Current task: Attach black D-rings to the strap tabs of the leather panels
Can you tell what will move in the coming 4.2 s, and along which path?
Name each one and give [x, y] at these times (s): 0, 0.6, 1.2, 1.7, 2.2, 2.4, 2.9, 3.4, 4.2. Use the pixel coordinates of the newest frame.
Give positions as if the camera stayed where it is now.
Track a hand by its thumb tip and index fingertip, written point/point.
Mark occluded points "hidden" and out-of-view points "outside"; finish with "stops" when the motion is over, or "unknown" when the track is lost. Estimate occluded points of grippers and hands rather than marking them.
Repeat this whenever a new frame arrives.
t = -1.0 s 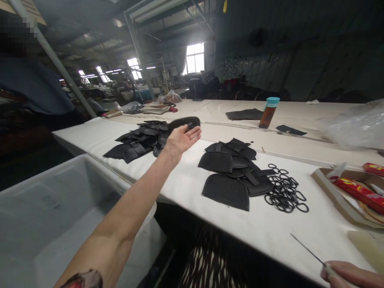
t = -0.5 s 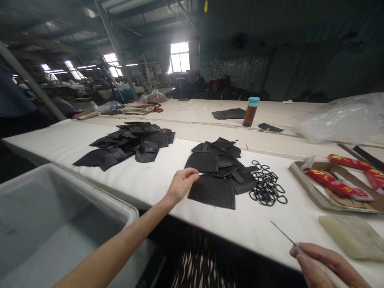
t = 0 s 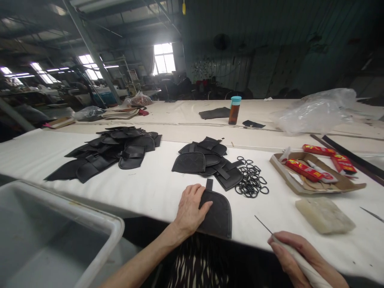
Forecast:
black leather panel with strap: [213, 214] [209, 220] [194, 219] [186, 215] [211, 216] [221, 218] [226, 224] [226, 226] [222, 225]
awl with white wrapped handle: [294, 256] [284, 219] [269, 194] [260, 206] [263, 203] [275, 197] [269, 195] [243, 207] [238, 212]
black D-ring: hidden hidden hidden hidden hidden [265, 200] [254, 195] [237, 187] [229, 194]
left hand: [208, 200]/[207, 190] [221, 193]/[212, 187] [214, 203]/[214, 201] [205, 192]/[210, 200] [217, 187]/[218, 187] [220, 190]/[223, 191] [229, 194]/[230, 194] [229, 196]/[230, 197] [226, 193]/[228, 190]
right hand: [277, 245]/[274, 243] [268, 203]/[267, 203] [265, 191]/[263, 187] [259, 197]/[253, 196] [261, 196]/[257, 196] [261, 191]/[264, 193] [251, 187]/[257, 188] [243, 192]/[236, 191] [238, 197]/[234, 198]

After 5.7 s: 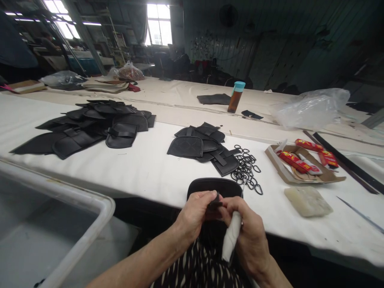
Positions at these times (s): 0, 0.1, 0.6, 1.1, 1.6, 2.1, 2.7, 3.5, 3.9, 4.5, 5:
black leather panel with strap: [215, 204] [215, 205] [214, 201] [214, 201] [218, 204] [221, 196] [219, 196] [218, 194] [215, 191] [209, 184] [212, 185]
awl with white wrapped handle: [232, 232] [232, 219] [230, 214] [228, 212] [240, 199] [249, 197] [247, 198] [326, 222] outside [375, 219] [360, 214]
left hand: [219, 192]/[223, 201] [221, 192]/[223, 203] [223, 202]/[226, 213] [221, 197]/[226, 213] [217, 200]/[224, 211] [220, 195]/[222, 205] [217, 196]/[222, 204] [219, 193]/[220, 204] [217, 194]/[218, 199] [208, 189]/[211, 187] [209, 190]/[216, 189]
right hand: [225, 210]/[226, 217] [225, 204]/[228, 209] [225, 205]/[228, 208] [225, 204]/[228, 207] [228, 191]/[234, 191] [231, 184]/[241, 188] [229, 187]/[239, 188] [291, 201]/[284, 197] [352, 222]/[351, 230] [345, 200]/[350, 217] [334, 197]/[337, 211]

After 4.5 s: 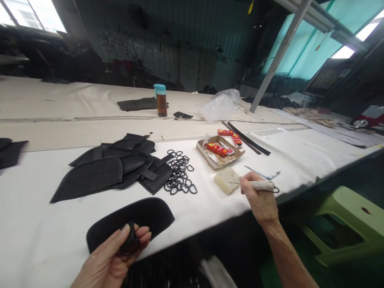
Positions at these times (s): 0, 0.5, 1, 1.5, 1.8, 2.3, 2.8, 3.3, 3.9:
black leather panel with strap: [132, 224] [132, 224] [128, 237] [119, 242] [119, 241] [117, 245] [117, 243] [104, 256] [79, 277]
awl with white wrapped handle: [257, 185] [251, 184] [234, 214] [183, 232] [180, 232] [160, 280] [191, 269] outside outside
left hand: [131, 231]/[133, 228] [130, 234]/[137, 229] [130, 238]/[135, 238] [126, 239]/[138, 238] [126, 240]/[138, 237] [126, 237]/[134, 239] [125, 237]/[133, 242] [121, 242]/[128, 247] [126, 250]/[138, 258]
right hand: [242, 178]/[247, 190] [238, 177]/[242, 188] [219, 205]/[223, 214] [158, 227]/[162, 237] [154, 229]/[158, 238] [137, 271]/[134, 281] [166, 274]/[174, 277] [139, 272]/[118, 269] [141, 269]/[134, 258]

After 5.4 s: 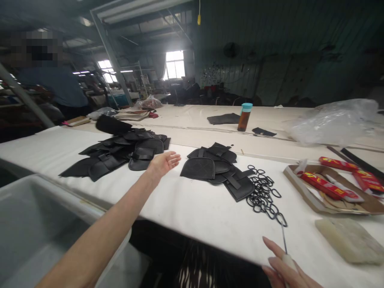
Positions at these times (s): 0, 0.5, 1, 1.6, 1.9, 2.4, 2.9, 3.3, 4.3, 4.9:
black leather panel with strap: [113, 126] [100, 143] stops
black leather panel with strap: [199, 168] [198, 166] [184, 193] [180, 187] [180, 193] [222, 220] [238, 241] [241, 245] [242, 241] [245, 231]
awl with white wrapped handle: hidden hidden [298, 284] [305, 245] [287, 231] [294, 237] [273, 220] [255, 222] [260, 217] [267, 214]
black D-ring: [281, 219] [281, 219] [281, 219] [295, 225] [291, 222] [285, 218] [267, 207] [250, 199] [244, 207] hidden
left hand: [175, 152]/[177, 152] [214, 164]/[210, 156] [209, 195]/[206, 188] [206, 195]/[208, 196] [201, 178]/[204, 180] [234, 196]/[232, 201] [245, 205]/[247, 207] [243, 207]/[243, 215] [242, 209]/[245, 207] [241, 211]/[240, 231]

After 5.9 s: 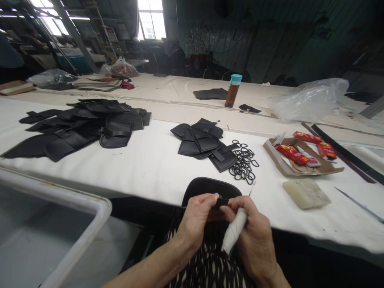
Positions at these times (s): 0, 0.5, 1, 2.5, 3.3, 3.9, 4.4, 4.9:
black leather panel with strap: [212, 200] [212, 206] [211, 206] [214, 192] [215, 188] stops
awl with white wrapped handle: [235, 228] [228, 226] [229, 224] [250, 198] [249, 191] stops
left hand: [220, 195]/[222, 206] [213, 198]/[222, 209] [222, 206]/[220, 222] [218, 198]/[220, 204] [215, 193]/[215, 197] stops
right hand: [226, 209]/[228, 212] [223, 211]/[227, 218] [224, 209]/[227, 216] [231, 187]/[240, 188] [231, 183]/[240, 184] [231, 178]/[240, 183] stops

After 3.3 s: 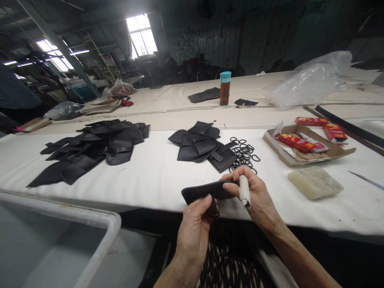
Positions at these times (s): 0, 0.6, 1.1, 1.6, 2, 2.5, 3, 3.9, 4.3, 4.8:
black leather panel with strap: [211, 191] [211, 189] [210, 190] [211, 190] [210, 191] [213, 185] [211, 180] [222, 202] stops
awl with white wrapped handle: [244, 190] [243, 188] [244, 189] [244, 190] [288, 197] [371, 232] [311, 222] [245, 210] stops
left hand: [211, 196]/[213, 200] [211, 194]/[212, 199] [211, 196]/[213, 202] [212, 196]/[213, 202] [212, 196]/[212, 202] [212, 188]/[212, 194] [207, 181]/[207, 182] [219, 194]/[220, 201] [218, 192]/[221, 197] [219, 192]/[222, 198]
right hand: [226, 184]/[236, 183] [225, 179]/[236, 182] [225, 179]/[237, 184] [226, 180]/[237, 184] [259, 184]/[265, 186] [340, 211]/[326, 204] unknown

